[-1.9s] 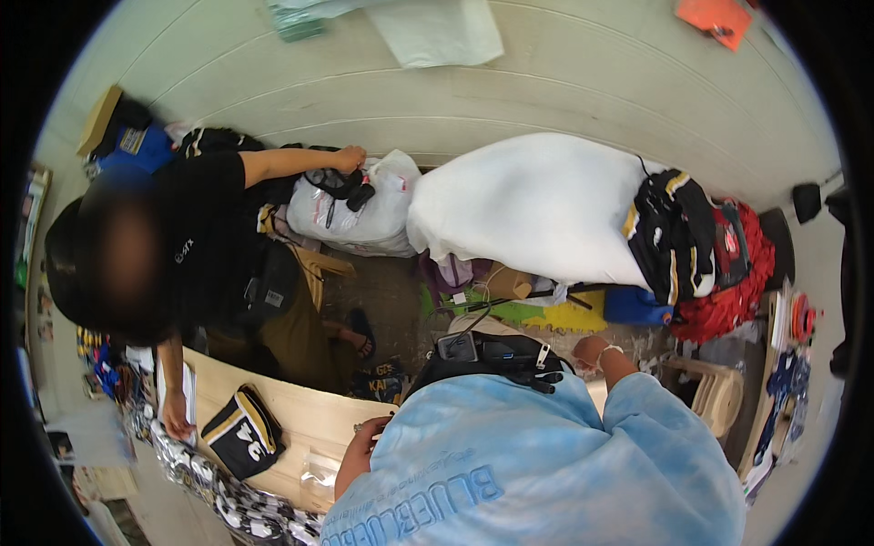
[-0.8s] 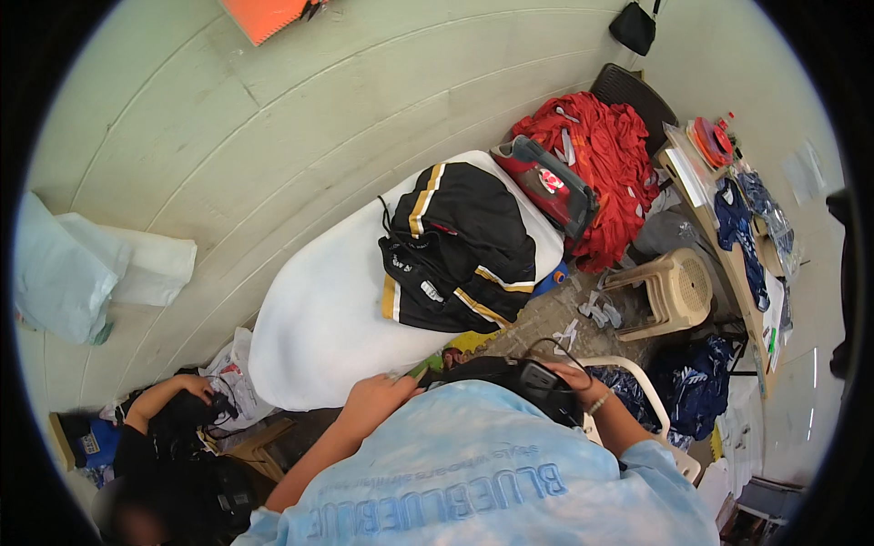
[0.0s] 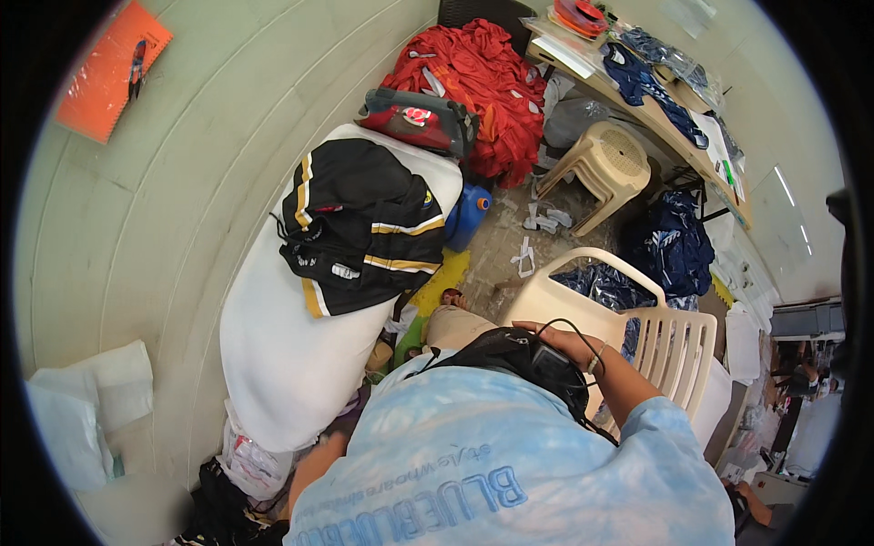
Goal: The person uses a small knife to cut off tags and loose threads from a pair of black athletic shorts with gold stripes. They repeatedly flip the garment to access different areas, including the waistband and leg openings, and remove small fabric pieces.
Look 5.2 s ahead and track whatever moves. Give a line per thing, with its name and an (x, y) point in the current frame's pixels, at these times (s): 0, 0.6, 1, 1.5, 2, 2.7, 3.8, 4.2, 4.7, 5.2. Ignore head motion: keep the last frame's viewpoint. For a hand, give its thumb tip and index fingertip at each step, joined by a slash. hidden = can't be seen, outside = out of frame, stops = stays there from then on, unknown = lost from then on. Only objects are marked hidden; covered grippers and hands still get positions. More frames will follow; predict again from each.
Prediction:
blue and red thread snips: (137, 68) (137, 68) (137, 68) (137, 68) (137, 68) (137, 68) (146, 72) (188, 19) (444, 1) (487, 34)
left hand: (346, 444)/(336, 436) (364, 385)/(358, 385) (405, 306)/(400, 316) (429, 308)/(427, 323) (456, 316)/(463, 331) (438, 319)/(443, 325) (413, 360)/(417, 368) (414, 359)/(414, 369) (367, 358)/(369, 360) (314, 235)/(310, 229)
right hand: (538, 328)/(513, 330) (594, 320)/(566, 320) (622, 259)/(598, 269) (609, 218)/(602, 236) (550, 121)/(547, 117) outside (172, 53)/(158, 45) (217, 20)/(219, 9) outside (511, 36)/(506, 37)

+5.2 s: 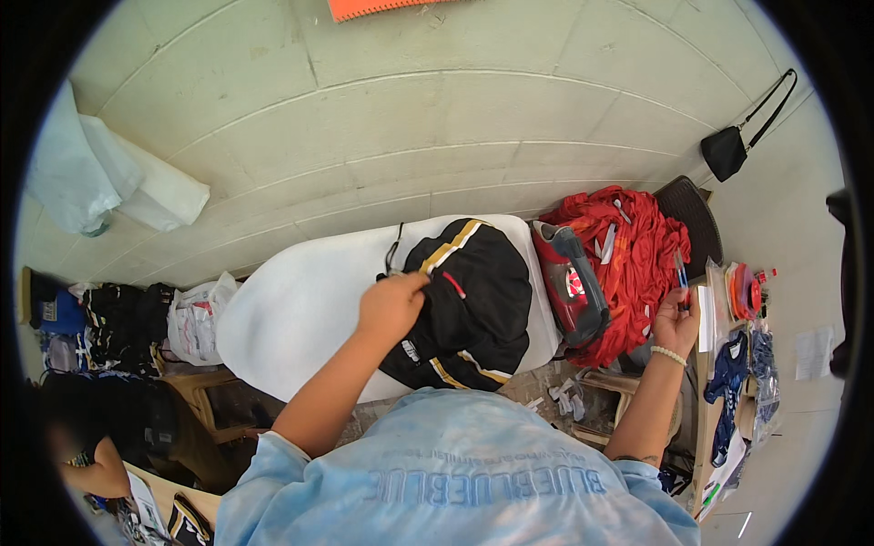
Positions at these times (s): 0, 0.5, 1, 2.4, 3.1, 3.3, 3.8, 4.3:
black athletic shorts with gold stripes: (459, 306) (434, 302) (411, 306) (417, 312) stops
blue and red thread snips: (681, 277) (541, 288) (492, 293) hidden hidden hidden hidden hidden
left hand: (420, 292)/(422, 283) (365, 312)/(347, 218) (319, 325)/(311, 270) (344, 458)/(347, 459) (326, 438)/(329, 439) (324, 431)/(327, 432) (330, 438)/(332, 438) (345, 457)/(347, 456)
right hand: (692, 292)/(689, 287) (512, 270)/(518, 283) (471, 287)/(479, 275) (553, 444)/(562, 450) (460, 373)/(468, 373) (461, 371)/(468, 370) (473, 372)/(478, 369) (503, 374)/(507, 368)

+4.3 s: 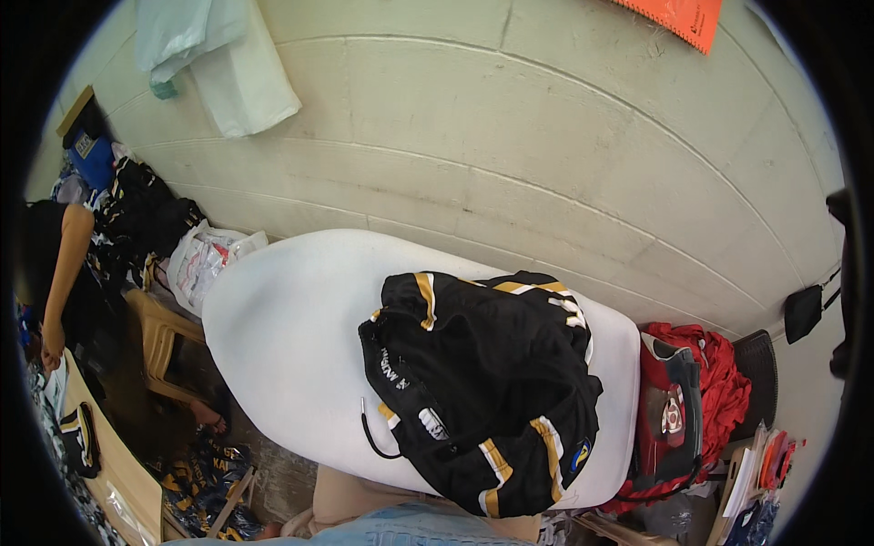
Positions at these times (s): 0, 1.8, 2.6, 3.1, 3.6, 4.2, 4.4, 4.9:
blue and red thread snips: hidden (629, 493) (599, 480) (582, 472) (578, 481) (565, 496) (562, 500) (546, 496)
right hand: (510, 489)/(515, 484) (609, 472)/(604, 458) (569, 442)/(568, 422) (553, 484)/(578, 451) (554, 491)/(576, 466) (543, 510)/(562, 481) (539, 513)/(560, 482) (526, 509)/(543, 484)

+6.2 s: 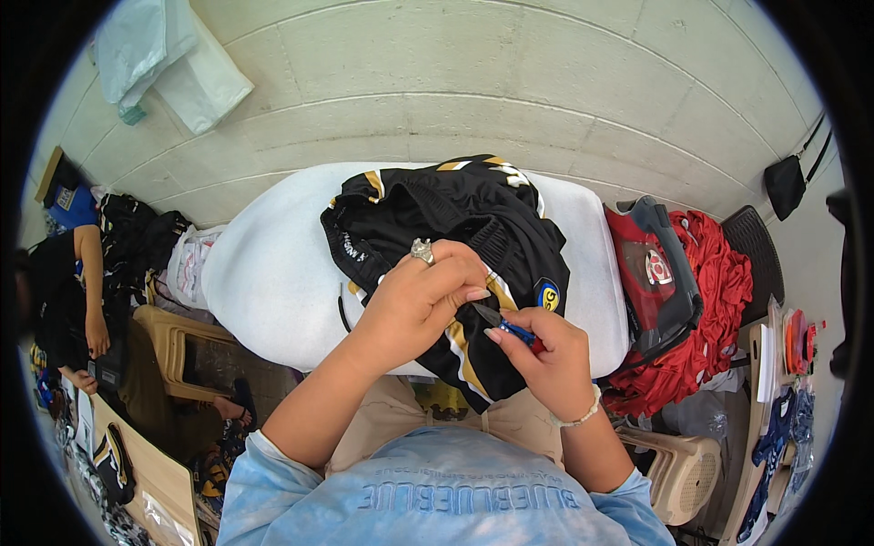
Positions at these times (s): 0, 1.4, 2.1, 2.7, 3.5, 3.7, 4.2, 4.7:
black athletic shorts with gold stripes: (453, 257) (463, 275) (451, 270) stops
blue and red thread snips: (511, 329) (556, 303) (568, 337) (584, 325) (581, 327) (583, 326) (554, 361) (529, 369)
left hand: (475, 293)/(477, 283) (426, 263)/(434, 238) (462, 342)/(475, 329) (466, 357)/(474, 347) (459, 354)/(463, 346) (481, 358)/(474, 342) (486, 354)/(482, 350) (482, 361)/(479, 355)
right hand: (492, 337)/(505, 317) (537, 316)/(549, 294) (522, 343)/(548, 343) (539, 331)/(565, 330) (548, 347)/(563, 332) (546, 344)/(564, 331) (521, 374)/(543, 347) (502, 383)/(530, 363)

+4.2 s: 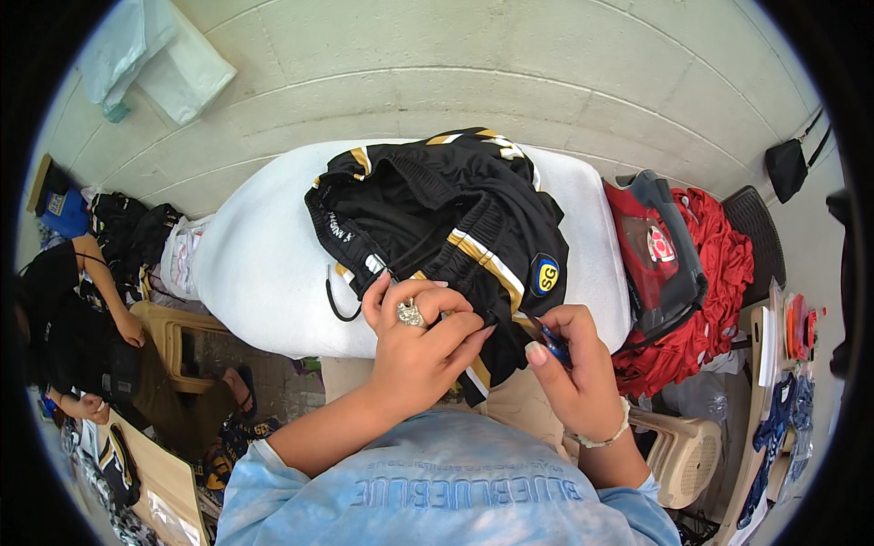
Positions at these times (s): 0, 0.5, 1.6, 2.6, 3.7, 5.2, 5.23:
black athletic shorts with gold stripes: (441, 253) (439, 253) (440, 254) (438, 251) (441, 253) (462, 249) (462, 247)
blue and red thread snips: (553, 343) (527, 352) (562, 328) (513, 349) (612, 297) (410, 431) (411, 430)
left hand: (482, 335)/(476, 331) (477, 344)/(473, 338) (461, 328)/(461, 323) (451, 313)/(451, 313) (432, 307)/(429, 304) (413, 303)/(407, 254) (415, 305)/(412, 257)
right hand: (518, 358)/(541, 328) (498, 367)/(527, 345) (537, 338)/(559, 319) (494, 352)/(518, 329) (582, 314)/(603, 289) (407, 452)/(415, 415) (410, 449)/(418, 411)

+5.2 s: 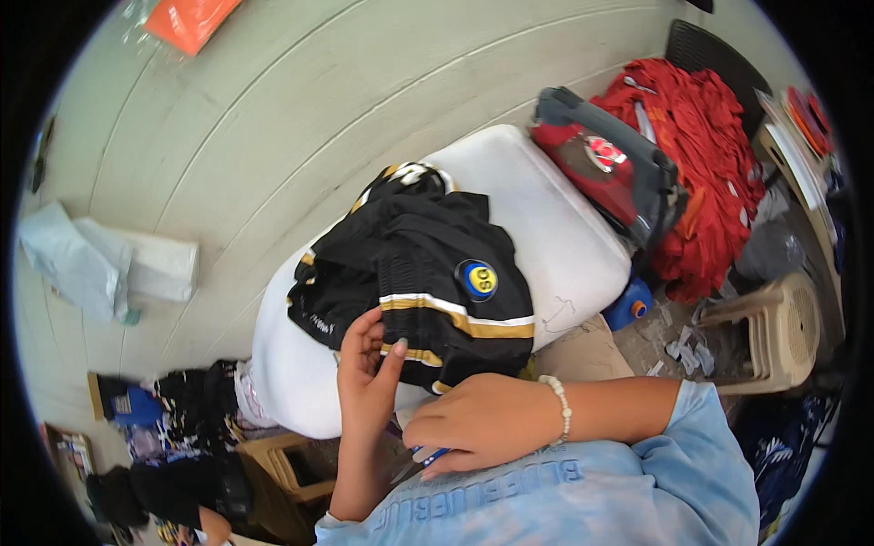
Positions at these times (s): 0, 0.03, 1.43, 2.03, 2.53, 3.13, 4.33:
black athletic shorts with gold stripes: (417, 280) (414, 279) (403, 290) (434, 276) (417, 285) (422, 283) (400, 292)
blue and red thread snips: (429, 455) (428, 454) (567, 154) (539, 224) (535, 226) (539, 224) (490, 352)
left hand: (404, 346)/(380, 310) (406, 346)/(384, 310) (293, 326)/(299, 321) (424, 351)/(442, 327) (240, 297)/(253, 297) (368, 324)/(354, 312) (419, 370)/(417, 357)
right hand: (433, 473)/(428, 440) (434, 470)/(428, 436) (527, 181)/(528, 162) (520, 234)/(522, 229) (516, 236)/(519, 229) (518, 234)/(521, 229) (485, 375)/(481, 340)

